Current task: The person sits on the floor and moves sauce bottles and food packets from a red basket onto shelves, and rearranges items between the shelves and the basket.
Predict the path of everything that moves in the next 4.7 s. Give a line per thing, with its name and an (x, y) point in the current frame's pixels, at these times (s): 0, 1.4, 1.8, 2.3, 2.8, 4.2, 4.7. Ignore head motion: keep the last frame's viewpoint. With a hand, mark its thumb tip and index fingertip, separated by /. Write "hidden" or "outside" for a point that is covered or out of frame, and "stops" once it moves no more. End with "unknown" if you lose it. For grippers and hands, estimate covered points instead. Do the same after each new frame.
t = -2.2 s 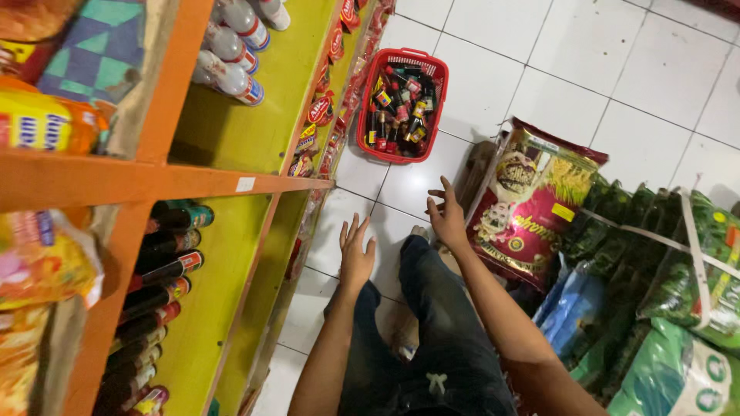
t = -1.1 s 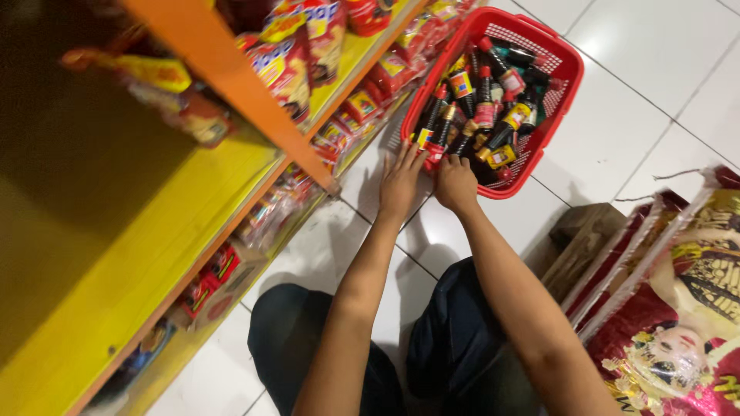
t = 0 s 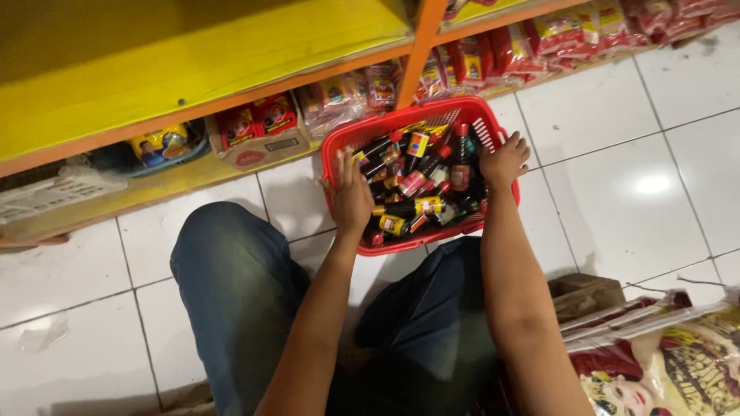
red plastic basket: (414, 173) (325, 193) (328, 187) (323, 190) (331, 189) stops
left hand: (363, 178)/(356, 156) (233, 228)/(218, 200) (234, 226)/(231, 198) (234, 226)/(231, 199) (235, 228)/(234, 203) (222, 215)/(220, 189) (227, 211)/(225, 194)
right hand: (481, 145)/(514, 128) (391, 173)/(392, 168) (390, 156)/(400, 151) (384, 164)/(397, 149) (386, 172)/(400, 156) (284, 184)/(274, 162) (293, 195)/(290, 170)

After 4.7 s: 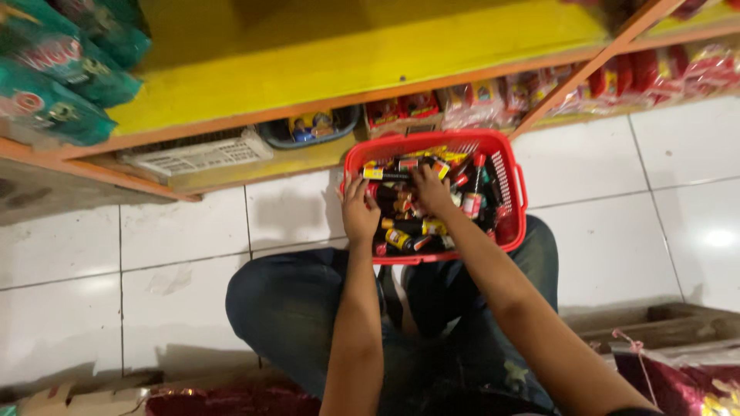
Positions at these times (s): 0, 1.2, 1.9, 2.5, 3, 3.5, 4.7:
orange-label soy sauce bottle: (385, 174) (382, 184) (375, 190) (390, 206) (376, 156) outside outside
orange-label soy sauce bottle: hidden hidden (457, 197) (440, 206) (427, 174) (530, 24) outside
left hand: (367, 193)/(368, 179) (378, 158)/(387, 165) (364, 156)/(369, 161) (390, 168)/(392, 170) (393, 164)/(386, 114) outside outside
right hand: (410, 194)/(412, 170) (428, 196)/(416, 176) (445, 200)/(444, 188) (429, 210)/(428, 190) (425, 207)/(419, 160) (502, 79)/(521, 16) outside

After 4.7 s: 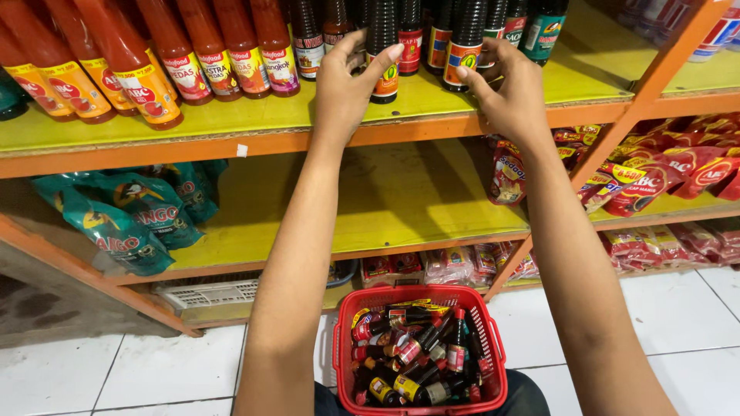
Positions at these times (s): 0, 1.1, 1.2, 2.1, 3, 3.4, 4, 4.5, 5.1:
orange-label soy sauce bottle: (384, 55) (387, 61) (389, 62) (450, 61) (458, 74) hidden hidden hidden hidden
red-label sauce bottle: (414, 347) (414, 347) (414, 347) (414, 347) (414, 347) (414, 347) (414, 347) (412, 313) (438, 312)
left hand: (399, 50)/(388, 32) (406, 58)/(390, 30) (409, 64)/(389, 30) (449, 72)/(433, 55) (444, 73)/(435, 56) (432, 216)/(430, 201) (405, 298)/(407, 289) (390, 284)/(394, 276) (397, 292)/(400, 284)
right hand: (462, 70)/(480, 41) (453, 64)/(465, 46) (453, 65)/(465, 44) (461, 69)/(466, 56) (461, 85)/(472, 81) (457, 211)/(483, 190) (467, 322)/(469, 304) (421, 327)/(415, 305) (455, 332)/(452, 311)

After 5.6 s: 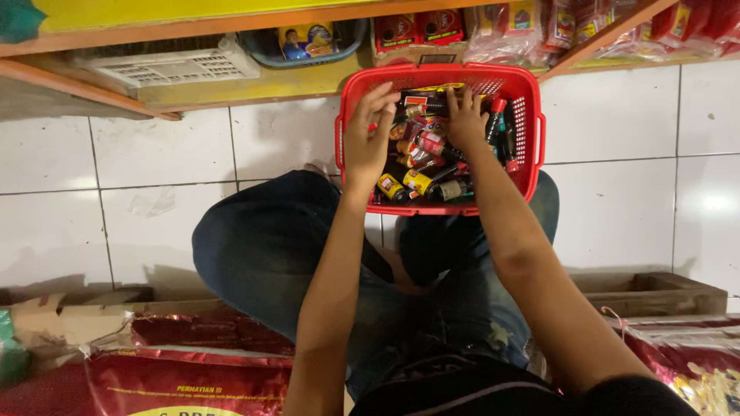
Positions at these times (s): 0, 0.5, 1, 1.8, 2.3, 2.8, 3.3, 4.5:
green-label soy sauce bottle: (425, 104) (445, 170) (413, 120) (613, 345) hidden hidden hidden hidden
green-label soy sauce bottle: hidden hidden (465, 156) (485, 181) (560, 172) outside hidden hidden
left hand: (391, 105)/(387, 83) (433, 147)/(422, 101) (403, 112)/(400, 116) (440, 119)/(444, 116) (493, 168)/(498, 150) (560, 90)/(546, 54) outside outside
right hand: (442, 124)/(451, 90) (456, 156)/(458, 144) (455, 165)/(451, 146) (511, 168)/(514, 163) (651, 139)/(618, 162) outside unknown

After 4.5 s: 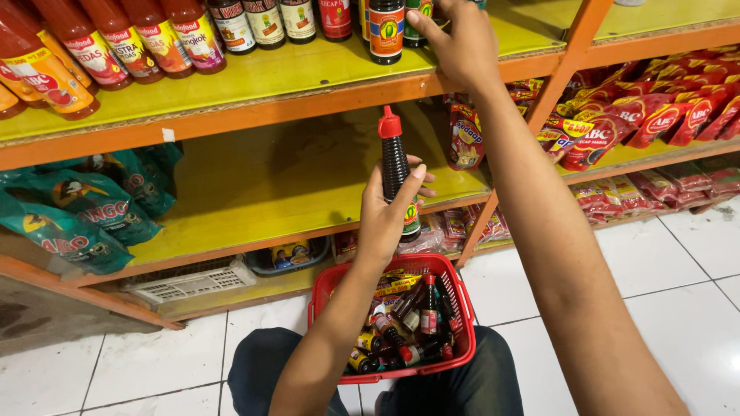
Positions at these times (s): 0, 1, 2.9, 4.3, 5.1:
green-label soy sauce bottle: (399, 183) (438, 33) hidden hidden hidden
left hand: (419, 173)/(415, 163) outside (404, 143)/(368, 102) (359, 281)/(362, 268) (338, 279)/(342, 270)
right hand: (411, 16)/(425, 13) (442, 52)/(438, 32) (441, 97)/(458, 86) (432, 298)/(448, 272) (379, 334)/(375, 311)

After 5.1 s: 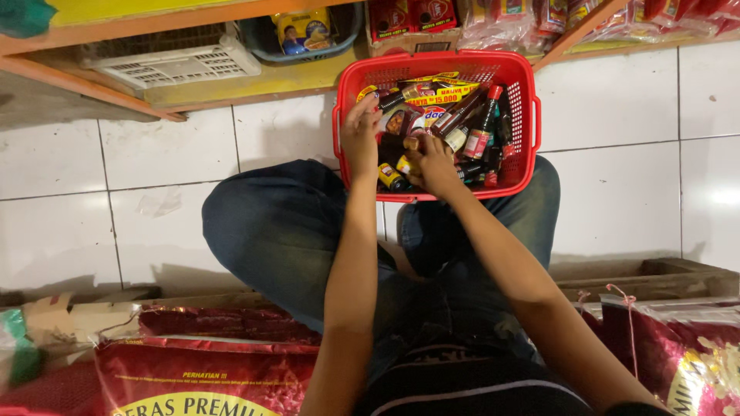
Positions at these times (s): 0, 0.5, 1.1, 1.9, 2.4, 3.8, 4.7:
yellow-label sauce bottle: (401, 161) (406, 165) (434, 111) (374, 133) (410, 139) hidden hidden
yellow-label sauce bottle: (388, 176) (388, 176) (388, 176) (394, 176) (459, 141) hidden hidden
left hand: (367, 109)/(371, 96) (367, 95)/(376, 80) (398, 105)/(386, 95) (356, 105)/(354, 106) (396, 106)/(391, 105) outside unknown
right hand: (408, 180)/(407, 153) (415, 187)/(422, 165) (448, 138)/(449, 127) (392, 181)/(398, 164) (462, 175)/(459, 150) unknown

